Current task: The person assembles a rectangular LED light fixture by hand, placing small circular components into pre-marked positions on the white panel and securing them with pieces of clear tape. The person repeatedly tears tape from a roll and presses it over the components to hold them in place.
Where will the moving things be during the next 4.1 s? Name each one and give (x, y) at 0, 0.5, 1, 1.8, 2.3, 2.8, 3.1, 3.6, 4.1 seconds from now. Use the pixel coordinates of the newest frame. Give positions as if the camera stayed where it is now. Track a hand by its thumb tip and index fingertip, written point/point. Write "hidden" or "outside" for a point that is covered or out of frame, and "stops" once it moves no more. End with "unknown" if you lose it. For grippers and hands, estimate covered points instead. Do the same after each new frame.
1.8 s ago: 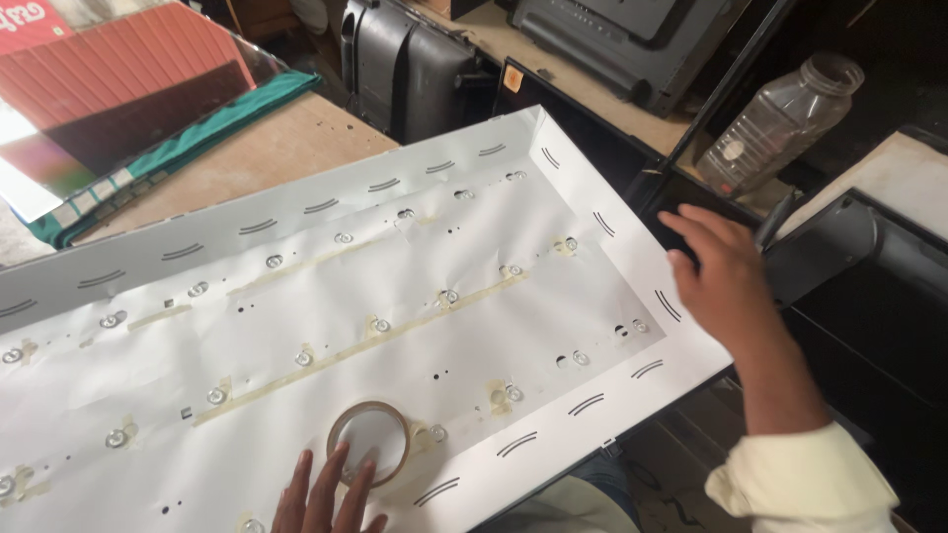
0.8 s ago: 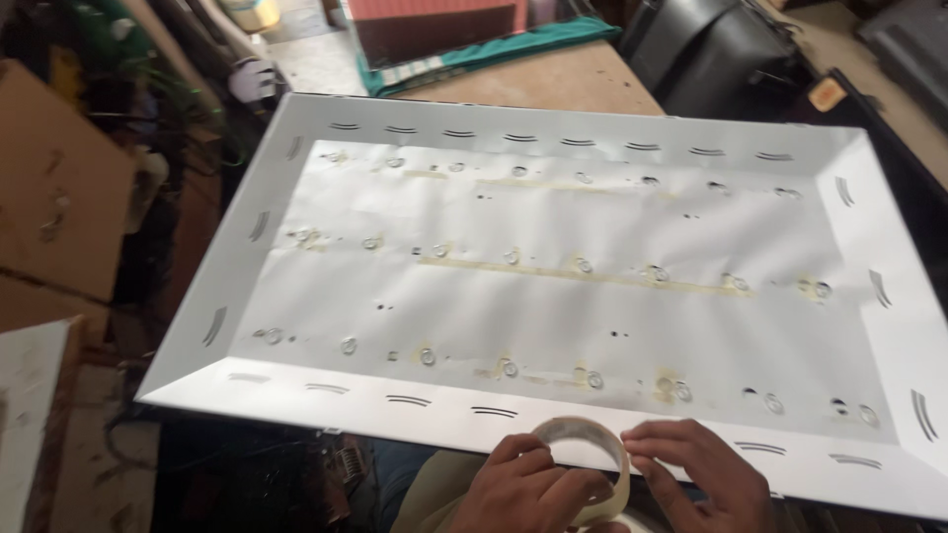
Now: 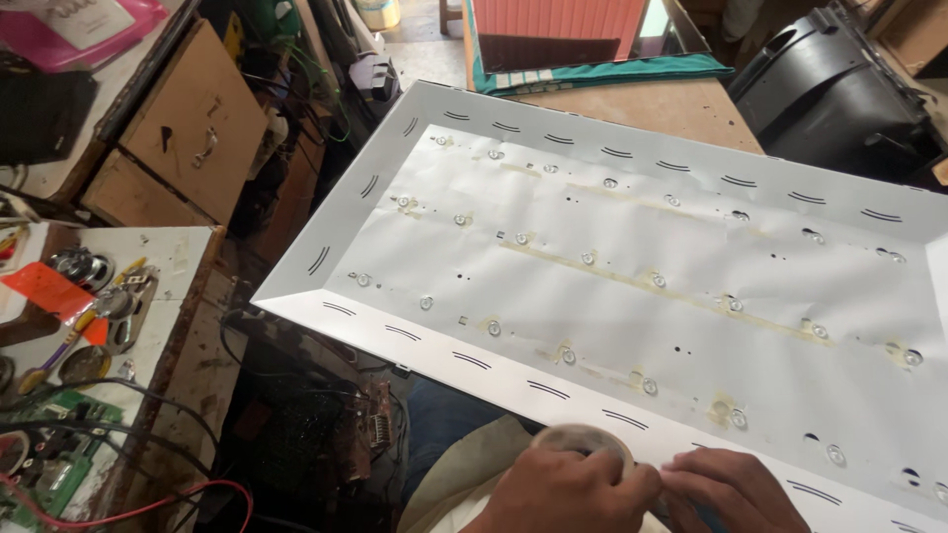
roll of tape: (582, 460) (586, 440) (542, 359) stops
small piece of tape: hidden hidden (662, 432) (623, 426) (615, 435) (586, 385) (575, 367) (540, 249) (521, 186)
small piece of tape: hidden hidden hidden hidden hidden (618, 333) (590, 320) (617, 200) (521, 146)
left hand: (633, 494)/(627, 483) (619, 434)/(629, 420) (618, 434)/(613, 394) (615, 412)/(609, 389) (609, 414)/(613, 419) (558, 387)/(573, 370) (551, 395)/(580, 361) (510, 240)/(505, 193) (511, 230)/(507, 194)
right hand: (659, 493)/(668, 479) (688, 478)/(704, 466) (715, 424)/(675, 424) (635, 436)/(632, 422) (623, 436)/(631, 417) (614, 406)/(635, 333) (592, 393)/(606, 317) (615, 263)/(628, 203) (521, 176)/(527, 145)

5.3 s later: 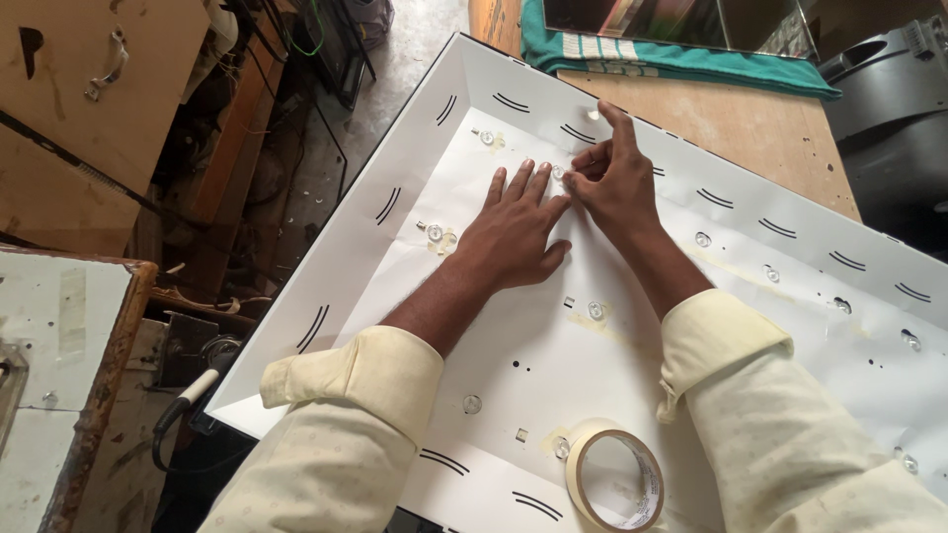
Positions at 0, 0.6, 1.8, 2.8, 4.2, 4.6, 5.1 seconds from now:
small piece of tape: (592, 113) (617, 105) (672, 230) (728, 193) (634, 201) hidden hidden
left hand: (562, 248)/(564, 193) (562, 249)/(565, 194) (672, 234)/(658, 221) (727, 181)/(722, 184) (621, 236)/(637, 151) stops
right hand: (567, 174)/(601, 104) (572, 163)/(628, 94) (712, 241)/(741, 175) (842, 300)/(838, 296) (634, 209)/(639, 200) (631, 202)/(661, 170) (629, 221)/(661, 172)

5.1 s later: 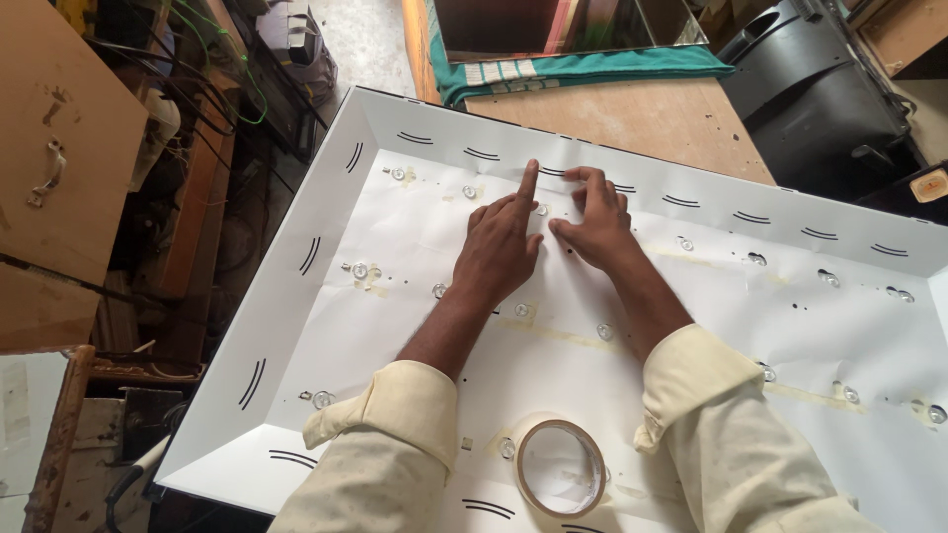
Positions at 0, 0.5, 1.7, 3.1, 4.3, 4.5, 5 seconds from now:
left hand: (538, 242)/(528, 161) (529, 191)/(534, 180) (610, 287)/(624, 249) (594, 285)/(600, 240) (599, 289)/(608, 245) (600, 289)/(607, 237) (563, 357)/(580, 329)
right hand: (553, 228)/(571, 178) (657, 210)/(656, 191) (732, 252)/(734, 246) (609, 226)/(609, 217) (611, 236)/(642, 202) (619, 245)/(637, 209) (813, 318)/(797, 305)

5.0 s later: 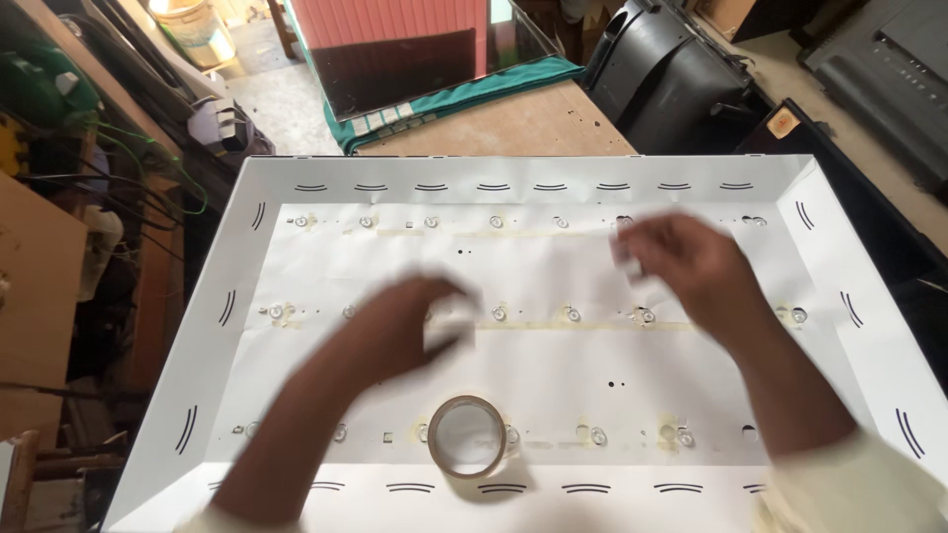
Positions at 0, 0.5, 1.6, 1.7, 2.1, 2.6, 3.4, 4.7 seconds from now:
roll of tape: (467, 435) (530, 464) outside outside (464, 407) (496, 434) stops
small piece of tape: hidden hidden hidden hidden (778, 313) (634, 169) (679, 191) (662, 178)
left hand: (456, 342)/(466, 313) outside/(529, 503) outside/(601, 529) (601, 529)/(602, 526) (531, 451)/(525, 386) (611, 312)/(597, 246) (612, 232)/(626, 219) (604, 242)/(624, 224)
right hand: (640, 248)/(630, 241) (571, 504)/(558, 421) outside/(638, 522) outside (751, 403)/(789, 320) (616, 248)/(640, 167) (696, 198)/(685, 188) (658, 235)/(664, 180)

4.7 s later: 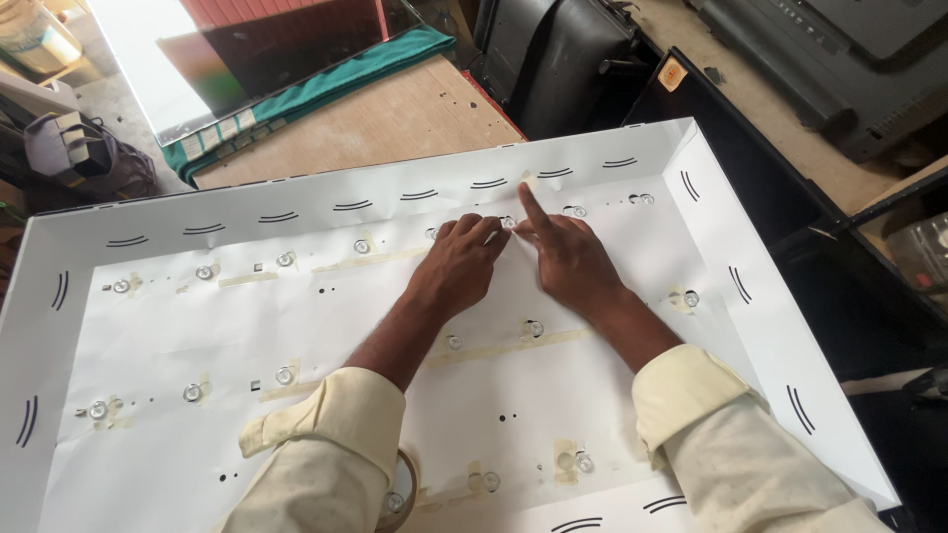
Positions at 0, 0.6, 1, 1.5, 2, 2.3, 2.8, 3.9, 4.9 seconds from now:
small piece of tape: (529, 181) (540, 201) (533, 231) (533, 239) (526, 234) (529, 234) (530, 225) (527, 230) (515, 238)
left hand: (485, 256)/(506, 233) (472, 249)/(494, 224) (480, 248)/(483, 226) (493, 219)/(498, 192) (504, 217)/(501, 218) (497, 211)/(493, 216) (499, 211)/(489, 216) (498, 218)/(475, 199) (501, 228)/(481, 211)
right hand: (540, 242)/(526, 186) (541, 219)/(547, 176) (559, 194)/(540, 191) (548, 212)/(535, 212) (543, 222)/(545, 196) (503, 274)/(503, 243) (496, 276)/(494, 236) (495, 277)/(492, 238) (501, 276)/(495, 251)

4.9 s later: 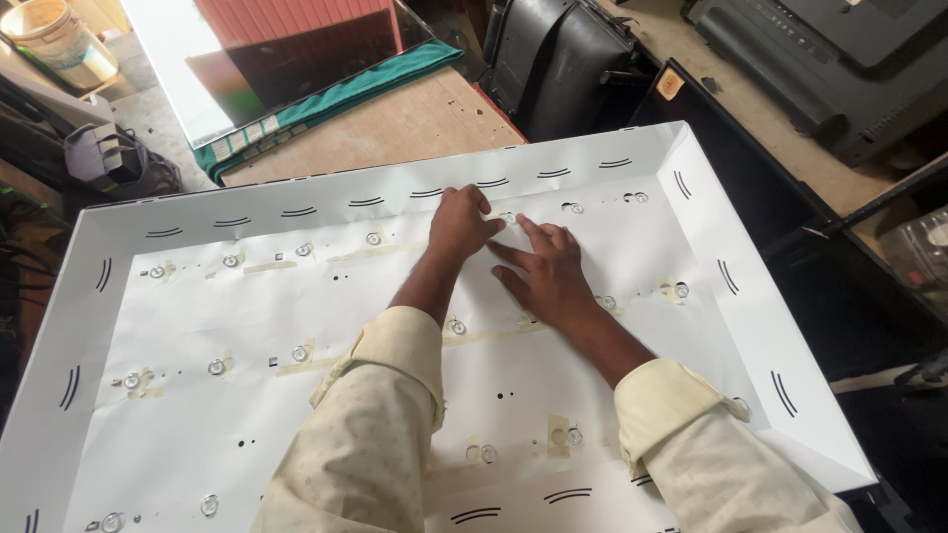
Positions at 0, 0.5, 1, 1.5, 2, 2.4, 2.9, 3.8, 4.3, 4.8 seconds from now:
roll of tape: hidden hidden (371, 460) (450, 488) (481, 521) (442, 511) outside (394, 482) stops
small piece of tape: (505, 224) (483, 250) stops
small piece of tape: hidden hidden hidden hidden hidden hidden (501, 524) (529, 507) (542, 514) hidden
left hand: (501, 227)/(481, 211) (474, 217)/(494, 203) (385, 513)/(384, 454) (452, 518)/(455, 502) (486, 532)/(481, 470) (486, 524)/(485, 506) outside/(488, 525) (518, 500)/(517, 488) (531, 509)/(528, 503) (487, 389)/(489, 380)
right hand: (500, 271)/(494, 247) (595, 211)/(584, 199) (527, 392)/(521, 338) (479, 506)/(475, 451) (513, 497)/(517, 485) (513, 521)/(522, 476) outside (571, 503)/(554, 456) (547, 513)/(557, 495) (640, 485)/(646, 458)

